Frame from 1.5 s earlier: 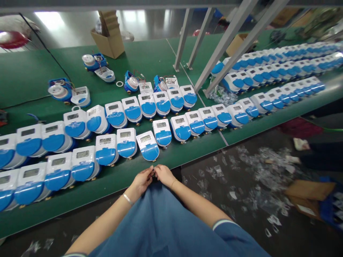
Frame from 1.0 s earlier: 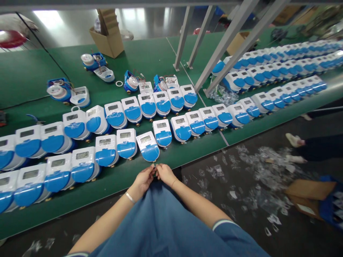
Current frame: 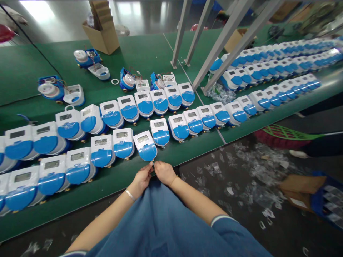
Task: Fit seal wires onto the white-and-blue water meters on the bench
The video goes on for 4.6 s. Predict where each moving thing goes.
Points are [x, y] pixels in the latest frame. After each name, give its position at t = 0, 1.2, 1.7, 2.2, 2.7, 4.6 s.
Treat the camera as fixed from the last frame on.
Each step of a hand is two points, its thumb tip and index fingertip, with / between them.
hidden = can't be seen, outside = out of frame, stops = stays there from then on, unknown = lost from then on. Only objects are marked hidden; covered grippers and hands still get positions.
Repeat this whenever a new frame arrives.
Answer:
left hand: [153, 162]/[152, 164] [148, 133]/[148, 132] [149, 139]/[147, 133] [149, 137]/[149, 139] [148, 140]/[147, 140] [148, 141]/[140, 139]
right hand: [154, 167]/[155, 168] [179, 108]/[177, 107] [154, 113]/[154, 113] [166, 127]/[160, 127] [195, 120]/[193, 119] unknown

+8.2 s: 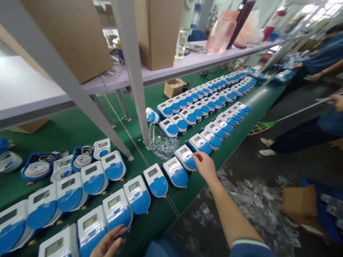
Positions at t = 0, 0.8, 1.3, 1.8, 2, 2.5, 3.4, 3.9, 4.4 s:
clear plastic bag of seals: [162, 145] [158, 129] [132, 161] outside outside outside outside outside outside
right hand: [193, 158]/[192, 156] [167, 120]/[164, 117] unknown

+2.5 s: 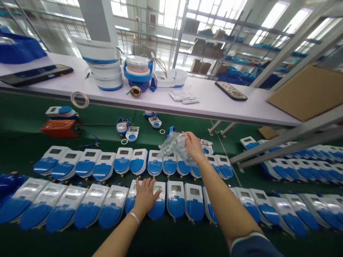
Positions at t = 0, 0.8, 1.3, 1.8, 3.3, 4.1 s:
clear plastic bag of seals: [176, 146] [149, 134] stops
white-and-blue water meter: [157, 200] [174, 196] stops
thin seal wire with tag: hidden hidden hidden hidden [150, 248] [151, 225]
right hand: [186, 136]/[182, 136] [157, 139]/[154, 138] [157, 138]/[156, 138] [155, 140]/[157, 140] [161, 234]/[161, 235] [154, 224]/[153, 225]

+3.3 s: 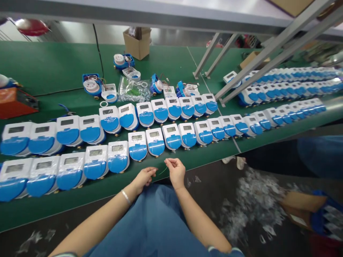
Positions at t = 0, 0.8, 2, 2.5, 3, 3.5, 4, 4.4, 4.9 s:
thin seal wire with tag: [162, 170] [158, 159] [164, 163] [161, 168] [158, 168] stops
left hand: [157, 168]/[158, 170] [158, 158]/[157, 157] [155, 156]/[155, 157] [155, 169]/[156, 165] stops
right hand: [168, 159]/[168, 161] [161, 157]/[160, 158] [168, 173]/[170, 174] [167, 164]/[168, 165] [164, 161]/[164, 163] stops

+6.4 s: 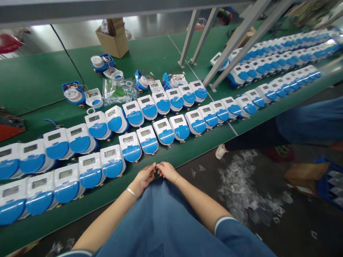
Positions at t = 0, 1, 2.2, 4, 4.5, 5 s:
thin seal wire with tag: [156, 166] [157, 164] [155, 158] hidden hidden hidden
left hand: [156, 163]/[155, 166] [156, 160]/[155, 163] [154, 155]/[154, 159] unknown
right hand: [158, 165]/[157, 169] [159, 161]/[158, 167] [157, 159]/[157, 162] [142, 94]/[138, 94] [127, 91]/[126, 92] [133, 113]/[134, 113]

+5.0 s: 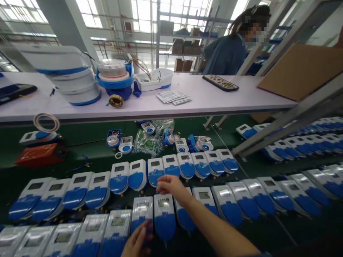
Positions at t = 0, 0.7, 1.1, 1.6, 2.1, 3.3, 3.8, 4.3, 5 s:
thin seal wire with tag: [158, 182] outside outside [140, 255] [139, 254] [140, 253] [139, 250] outside outside
left hand: [146, 224]/[150, 218] outside outside [138, 254]/[139, 250] [139, 255]/[139, 250] [141, 249]/[138, 243] [138, 247]/[137, 249] outside outside
right hand: [158, 183]/[158, 181] outside outside/[155, 256] outside outside [141, 252]/[140, 256] [141, 250]/[142, 253] [138, 255]/[140, 256] outside

